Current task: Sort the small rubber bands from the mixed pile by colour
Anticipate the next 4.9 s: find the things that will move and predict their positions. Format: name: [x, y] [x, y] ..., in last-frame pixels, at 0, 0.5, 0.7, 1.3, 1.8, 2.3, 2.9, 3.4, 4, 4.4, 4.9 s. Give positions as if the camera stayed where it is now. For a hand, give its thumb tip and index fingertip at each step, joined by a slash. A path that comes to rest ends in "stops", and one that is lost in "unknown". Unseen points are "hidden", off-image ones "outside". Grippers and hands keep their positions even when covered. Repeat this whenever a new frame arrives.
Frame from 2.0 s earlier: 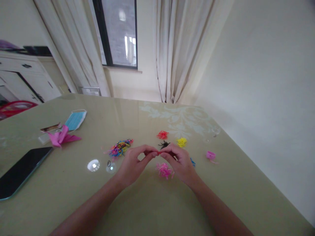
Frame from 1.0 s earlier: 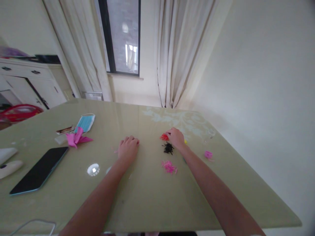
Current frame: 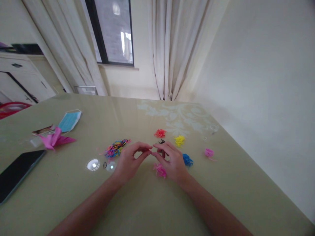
red rubber band: [151, 151] [154, 152] [153, 155] [150, 174] [152, 153] [154, 152] [162, 134] [163, 132] hidden hidden hidden
left hand: [150, 150]/[150, 149] [151, 153]/[151, 151] [151, 153]/[151, 152] [148, 174]/[150, 176] [151, 152]/[151, 154] [152, 153]/[152, 153] [130, 141]/[130, 141] [128, 141]/[129, 142] [130, 137]/[132, 138] [127, 138]/[131, 138] [150, 151]/[151, 151]
right hand: [154, 153]/[152, 147] [154, 152]/[153, 154] [155, 152]/[155, 155] [158, 148]/[157, 151] [154, 155]/[153, 153] [156, 153]/[155, 154] [163, 134]/[162, 135] [164, 133]/[162, 134] [162, 145]/[159, 146] [160, 148]/[157, 149] [155, 152]/[153, 152]

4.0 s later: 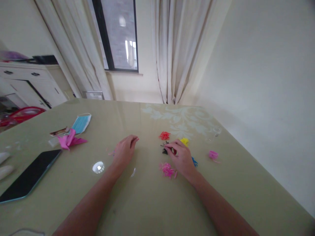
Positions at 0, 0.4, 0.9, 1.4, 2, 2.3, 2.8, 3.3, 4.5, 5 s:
red rubber band: hidden hidden [159, 152] [160, 153] [161, 151] [161, 152] [161, 153] [161, 152] [162, 151] [163, 139]
left hand: [137, 139]/[138, 140] [134, 140]/[137, 140] [155, 151]/[157, 151] [157, 154]/[159, 154] [158, 153]/[159, 153] [159, 154]/[160, 153] [158, 153]/[159, 153] [157, 152]/[159, 153] [159, 154]/[160, 153] [135, 141]/[135, 143]
right hand: [166, 147]/[164, 147] [165, 149]/[162, 150] [160, 153]/[159, 152] [162, 154]/[161, 153] [165, 150]/[163, 150] [164, 151]/[163, 154] [163, 152]/[163, 156] [163, 153]/[162, 155] [164, 152]/[162, 155] [165, 139]/[164, 141]

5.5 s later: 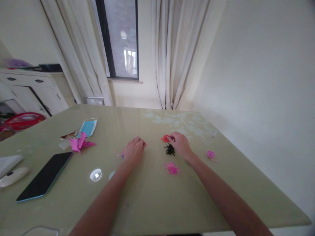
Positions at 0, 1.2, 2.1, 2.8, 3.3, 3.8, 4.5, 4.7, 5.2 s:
pink rubber band: hidden [172, 150] [168, 163] hidden hidden hidden hidden hidden hidden
blue rubber band: hidden hidden hidden [165, 153] [166, 154] [171, 151] [192, 158] hidden hidden
left hand: [145, 144]/[145, 146] [148, 147]/[149, 145] [140, 148]/[140, 149] [165, 151]/[164, 153] [165, 152]/[165, 154] [158, 152]/[159, 151] [138, 146]/[137, 148] [138, 145]/[136, 148] [148, 142]/[145, 144]
right hand: [168, 138]/[167, 141] [176, 149]/[173, 149] [167, 163]/[168, 165] [165, 156]/[164, 154] [168, 154]/[167, 156] [174, 149]/[173, 152] [193, 157]/[193, 160] [192, 153]/[192, 156] [172, 151]/[171, 153]

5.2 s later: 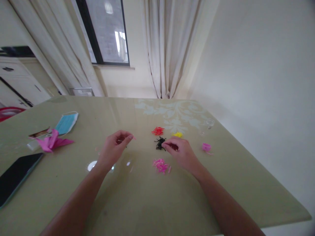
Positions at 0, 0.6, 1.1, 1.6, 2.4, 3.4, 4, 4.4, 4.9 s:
pink rubber band: [134, 138] [154, 151] [157, 147] [159, 156] hidden hidden hidden hidden hidden
black rubber band: hidden hidden hidden hidden hidden [142, 141] [156, 151] [156, 152] [157, 154]
left hand: [133, 136]/[132, 138] [153, 151]/[152, 152] [153, 150]/[153, 154] [153, 155]/[158, 157] [125, 141]/[126, 144] [139, 140]/[141, 139] [155, 155]/[156, 151] [155, 153]/[155, 153] [156, 156]/[156, 161]
right hand: [163, 145]/[162, 147] [155, 152]/[154, 154] [160, 146]/[158, 148] [160, 154]/[160, 155] [163, 155]/[158, 157] [157, 151]/[155, 148] [158, 151]/[156, 152] [159, 153]/[157, 155] [159, 156]/[159, 160]

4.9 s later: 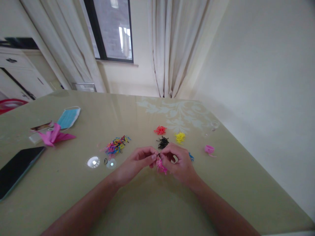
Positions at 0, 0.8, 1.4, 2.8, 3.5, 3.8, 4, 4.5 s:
black rubber band: [159, 155] [157, 156] [157, 158] [155, 162] [158, 162] [159, 162] [161, 161] [169, 143]
left hand: [158, 157]/[158, 161] [156, 153]/[154, 161] [156, 152]/[154, 161] [156, 162]/[155, 161] [157, 163]/[156, 161] [158, 162]/[156, 162] [160, 160]/[157, 163] [145, 142]/[146, 143]
right hand: [161, 156]/[161, 160] [159, 156]/[159, 161] [157, 160]/[159, 164] [156, 168]/[157, 166] [159, 165]/[157, 165] [159, 163]/[161, 165] [160, 164]/[163, 165] [169, 145]/[169, 148]

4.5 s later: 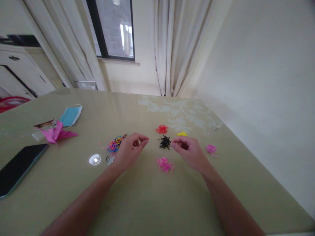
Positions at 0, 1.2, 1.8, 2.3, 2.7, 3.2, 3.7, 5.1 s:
blue rubber band: hidden [149, 142] [160, 149] [177, 144] [189, 149] hidden hidden hidden
yellow rubber band: hidden hidden hidden hidden hidden [145, 138] [161, 152] [183, 133]
left hand: [147, 141]/[147, 141] [147, 141]/[148, 143] [157, 151]/[158, 148] [131, 140]/[129, 138] [128, 136]/[129, 138] [143, 136]/[143, 137] [160, 150]/[159, 152] [128, 137]/[128, 138]
right hand: [170, 144]/[171, 147] [161, 147]/[161, 145] [163, 149]/[162, 150] [179, 142]/[178, 145] [190, 147]/[189, 149] [187, 145]/[188, 149] [162, 153]/[162, 156] [184, 131]/[184, 135]

